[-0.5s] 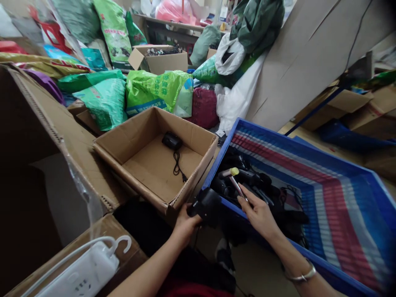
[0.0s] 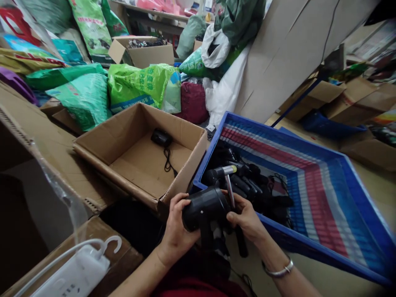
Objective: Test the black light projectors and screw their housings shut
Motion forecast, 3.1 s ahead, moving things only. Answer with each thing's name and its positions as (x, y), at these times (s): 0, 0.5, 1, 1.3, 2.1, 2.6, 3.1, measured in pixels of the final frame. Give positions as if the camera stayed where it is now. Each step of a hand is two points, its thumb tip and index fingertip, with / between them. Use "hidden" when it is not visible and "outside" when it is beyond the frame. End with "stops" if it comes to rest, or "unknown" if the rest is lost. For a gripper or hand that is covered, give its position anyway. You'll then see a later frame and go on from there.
black light projector: (205, 210) (208, 216) (192, 196) (196, 189) (199, 189) (203, 195) (204, 198)
small mallet with yellow tip: (233, 205) (234, 203) (226, 186) (226, 185) (223, 181) (243, 184) (229, 213)
left hand: (200, 223)/(191, 204) (204, 230)/(196, 200) (188, 216)/(193, 194) (189, 205)/(195, 191) (189, 202)/(199, 193) (200, 210)/(194, 190) (196, 209)/(194, 193)
right hand: (226, 216)/(220, 193) (224, 203)/(220, 192) (229, 191)/(224, 180) (229, 190)/(224, 179) (231, 183)/(226, 172) (232, 187)/(232, 181) (206, 230)/(220, 194)

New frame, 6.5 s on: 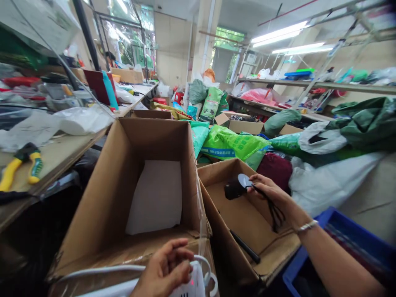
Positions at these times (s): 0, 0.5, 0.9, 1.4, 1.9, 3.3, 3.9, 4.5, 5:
black light projector: (237, 187) (209, 252) (199, 257) (197, 251) (188, 251) (145, 236) (127, 246) (126, 249) (158, 245)
left hand: (188, 251)/(189, 237) (176, 259)/(190, 245) outside/(180, 241) outside/(178, 251) (169, 289)/(162, 250) (129, 272)/(127, 235) (118, 262)/(114, 252) (116, 267)/(114, 244) (145, 284)/(143, 237)
right hand: (248, 182)/(247, 182) (226, 263)/(219, 207) (204, 287)/(204, 220) (190, 275)/(208, 230) outside/(223, 278) outside outside outside (216, 269)/(217, 233)

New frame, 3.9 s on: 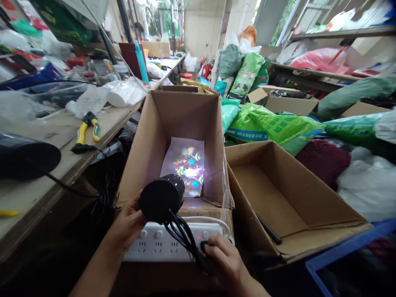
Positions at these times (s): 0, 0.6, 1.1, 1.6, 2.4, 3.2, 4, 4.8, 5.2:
black light projector: (163, 197) (163, 199) (188, 202) (255, 259) (265, 278) (264, 278) (260, 260) (225, 246) (229, 257)
left hand: (157, 206)/(154, 200) (156, 210)/(153, 194) (178, 226)/(176, 193) (238, 288)/(244, 239) outside/(246, 234) outside/(242, 237) (237, 262)/(234, 223) (216, 261)/(218, 218) (218, 272)/(216, 224)
right hand: (210, 253)/(203, 254) (206, 255)/(203, 256) (240, 234)/(243, 206) (273, 295)/(282, 241) outside/(290, 256) outside/(291, 258) (261, 293)/(291, 268) (298, 281)/(291, 253) unknown

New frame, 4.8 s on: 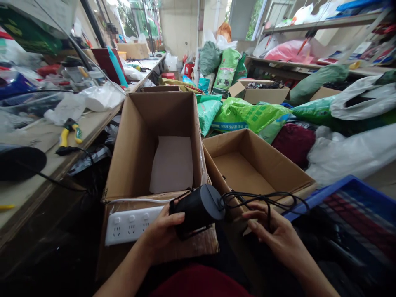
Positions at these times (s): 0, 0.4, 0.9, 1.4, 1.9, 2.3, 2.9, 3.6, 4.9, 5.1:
black light projector: (197, 210) (199, 216) (207, 228) (204, 228) (204, 227) (206, 219) (207, 221) (205, 225) (209, 222) (205, 222)
left hand: (186, 218)/(194, 193) (188, 225)/(191, 197) (200, 246)/(199, 206) (200, 243)/(196, 205) (199, 226)/(197, 206) (200, 217)/(196, 198) (210, 221)/(193, 198) (202, 231)/(190, 206) (201, 247)/(191, 207) (202, 249)/(188, 204)

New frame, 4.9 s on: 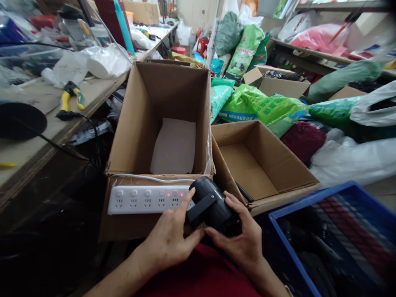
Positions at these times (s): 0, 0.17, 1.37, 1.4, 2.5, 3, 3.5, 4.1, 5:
black light projector: (213, 205) (209, 205) (206, 209) (206, 208) (214, 204) (213, 202) (210, 198) (202, 206) (190, 201)
left hand: (204, 227)/(196, 190) (205, 229)/(193, 186) (206, 231)/(194, 183) (206, 231)/(194, 183) (206, 212)/(199, 184) (207, 207)/(199, 185) (201, 200)/(197, 179) (194, 200)/(194, 179) (180, 203)/(178, 178)
right hand: (209, 225)/(226, 200) (211, 223)/(223, 198) (212, 226)/(221, 199) (212, 226)/(220, 199) (231, 197)/(210, 215) (227, 197)/(208, 216) (231, 198)/(212, 212) (211, 232)/(215, 193) (219, 230)/(215, 206)

